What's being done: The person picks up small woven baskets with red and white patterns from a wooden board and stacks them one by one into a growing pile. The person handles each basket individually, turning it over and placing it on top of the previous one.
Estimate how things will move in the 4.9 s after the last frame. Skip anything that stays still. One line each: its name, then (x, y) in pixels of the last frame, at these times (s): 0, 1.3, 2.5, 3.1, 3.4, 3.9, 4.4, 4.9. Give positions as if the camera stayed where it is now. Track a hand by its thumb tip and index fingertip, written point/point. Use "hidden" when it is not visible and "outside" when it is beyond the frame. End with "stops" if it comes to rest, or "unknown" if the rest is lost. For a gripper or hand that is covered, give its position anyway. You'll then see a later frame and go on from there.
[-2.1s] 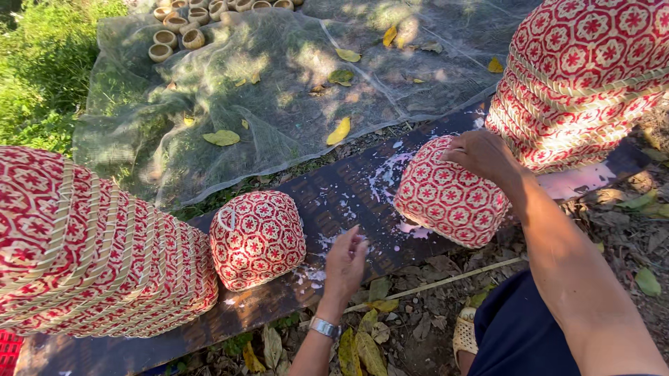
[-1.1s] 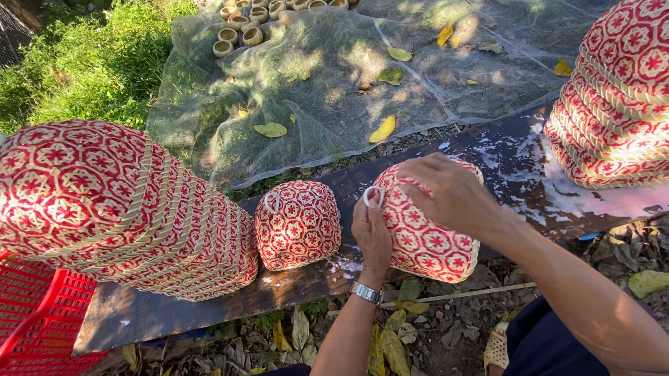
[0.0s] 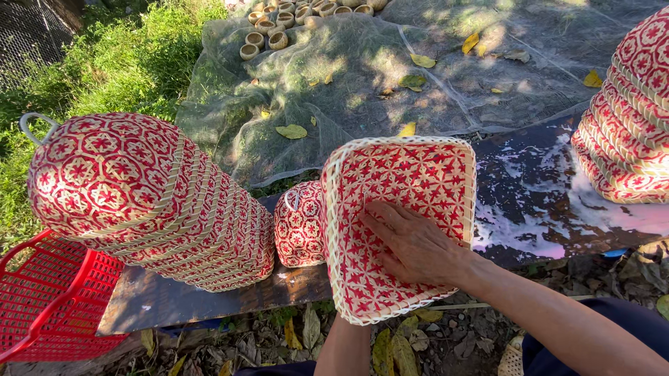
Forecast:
red and white woven basket: (399, 228) (437, 200) (305, 211) (314, 215) (305, 219) stops
red and white woven basket: (648, 57) (648, 57) (648, 57) (648, 57) (648, 57) outside (612, 91) (510, 129)
left hand: (358, 237)/(371, 219) (400, 210)/(365, 168) (277, 168)/(274, 172) (290, 180)/(278, 178) (303, 193)/(276, 174) (370, 211)/(362, 185) (428, 203)/(420, 180) (404, 199)/(415, 193)
right hand: (381, 256)/(364, 214) (446, 196)/(423, 182) (433, 199)/(428, 196) (428, 207)/(426, 195) (605, 92)/(634, 64) outside unknown

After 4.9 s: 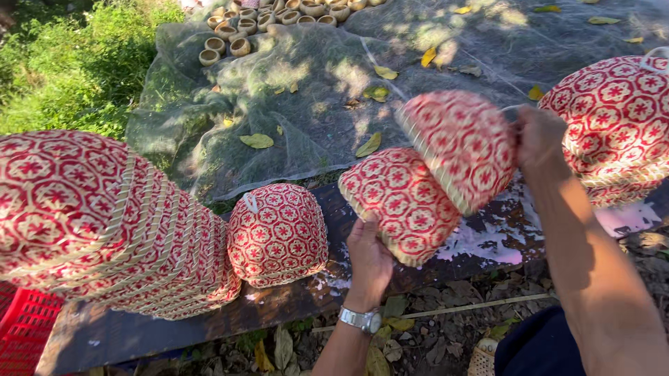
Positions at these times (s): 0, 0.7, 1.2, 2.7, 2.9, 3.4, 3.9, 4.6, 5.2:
red and white woven basket: (397, 205) (360, 216) (359, 199) (373, 242) (368, 244) (368, 242) (356, 226) (281, 183) (249, 214)
red and white woven basket: (460, 146) (495, 210) stops
left hand: (368, 214)/(378, 208) (298, 235)/(310, 220) (282, 217)/(284, 197) (327, 249)/(322, 216) (325, 248)/(316, 217) (323, 249)/(315, 216) (314, 231)/(299, 203) (244, 222)/(227, 201) (221, 235)/(215, 227)
right hand: (519, 110)/(520, 113) (431, 169)/(419, 185) (377, 246)/(382, 228) (356, 270)/(354, 237) (358, 273)/(354, 237) (357, 271)/(349, 233) (346, 266)/(342, 238) (353, 150)/(345, 140) (290, 165)/(298, 177)

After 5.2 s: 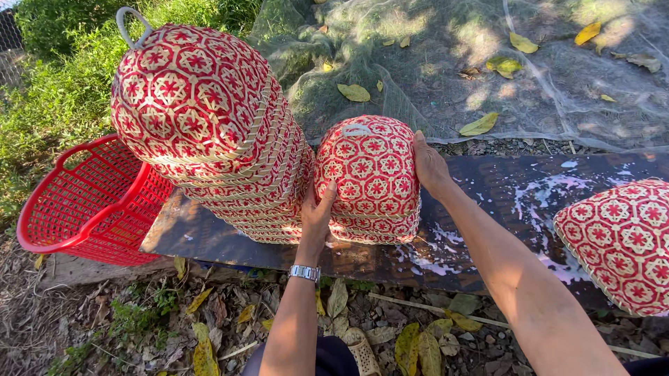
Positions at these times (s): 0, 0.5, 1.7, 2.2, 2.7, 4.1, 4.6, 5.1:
red and white woven basket: (367, 172) (370, 176) (419, 200) (419, 200) (419, 200) (419, 200) (419, 200) hidden
red and white woven basket: (621, 244) (621, 244) (614, 247) (558, 261) (513, 231) (507, 198) (424, 103) (380, 163)
left hand: (332, 186)/(321, 175) (339, 192)/(322, 177) (505, 251)/(501, 213) (614, 250)/(581, 207) (478, 193)/(496, 187) (441, 203)/(462, 188) (380, 52)/(352, 23) (361, 118)/(348, 98)
right hand: (418, 129)/(414, 144) (415, 155)/(423, 148) outside (594, 205)/(590, 207) (629, 201)/(620, 195) (501, 256)/(495, 211) (610, 197)/(598, 177) (569, 220)/(566, 198)

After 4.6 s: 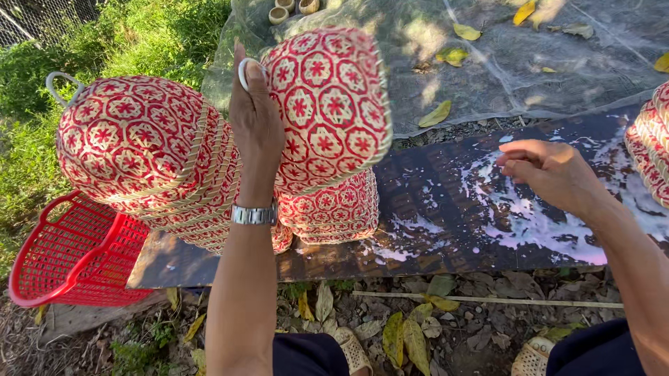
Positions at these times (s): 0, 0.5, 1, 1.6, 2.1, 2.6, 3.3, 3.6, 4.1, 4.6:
red and white woven basket: (324, 108) (320, 166) (326, 171) (314, 182) stops
stack of red and white woven baskets: (651, 141) (651, 141) (651, 141) (651, 141) outside outside outside outside stops
red and white woven basket: hidden hidden hidden hidden hidden hidden (452, 179) (463, 188) stops
left hand: (257, 72)/(240, 50) (290, 128)/(277, 112) (304, 140)/(294, 120) (305, 163)/(273, 135) (394, 200)/(392, 172) (499, 203)/(499, 208) (385, 186)/(401, 179) (391, 195)/(412, 188) (393, 195)/(411, 185) (400, 191)/(419, 191)
right hand: (509, 163)/(500, 147) (485, 190)/(484, 170) (477, 197)/(474, 180) outside outside outside outside outside (554, 146)/(559, 155) (520, 142)/(528, 145)

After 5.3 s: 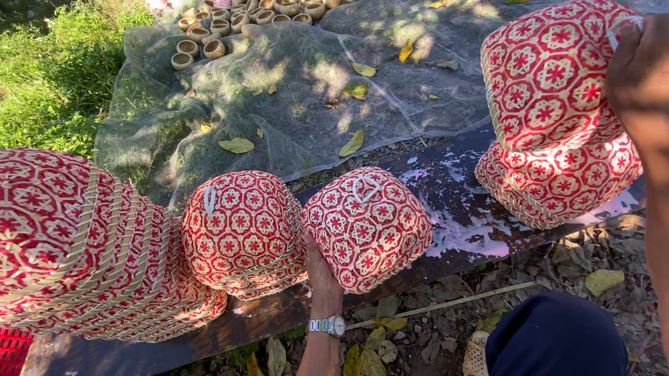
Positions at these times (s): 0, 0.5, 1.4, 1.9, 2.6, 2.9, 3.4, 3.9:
red and white woven basket: (554, 75) (580, 101) (531, 141) stops
red and white woven basket: (367, 229) (367, 236) (372, 195) (376, 236) (375, 236) (376, 236) (374, 236) (362, 218)
left hand: (302, 237)/(321, 219) (302, 244)/(323, 225) (298, 216)/(299, 202) (331, 245)/(320, 214) (328, 252)/(321, 215) (328, 252)/(320, 216) (328, 254)/(318, 218) (319, 239)/(303, 206)
right hand: (623, 46)/(631, 56) (635, 49)/(652, 46) (385, 237)/(387, 227) (363, 292)/(359, 262) (367, 263)/(349, 233) (375, 258)/(359, 236) (363, 259)/(353, 236) (355, 264)/(350, 246)

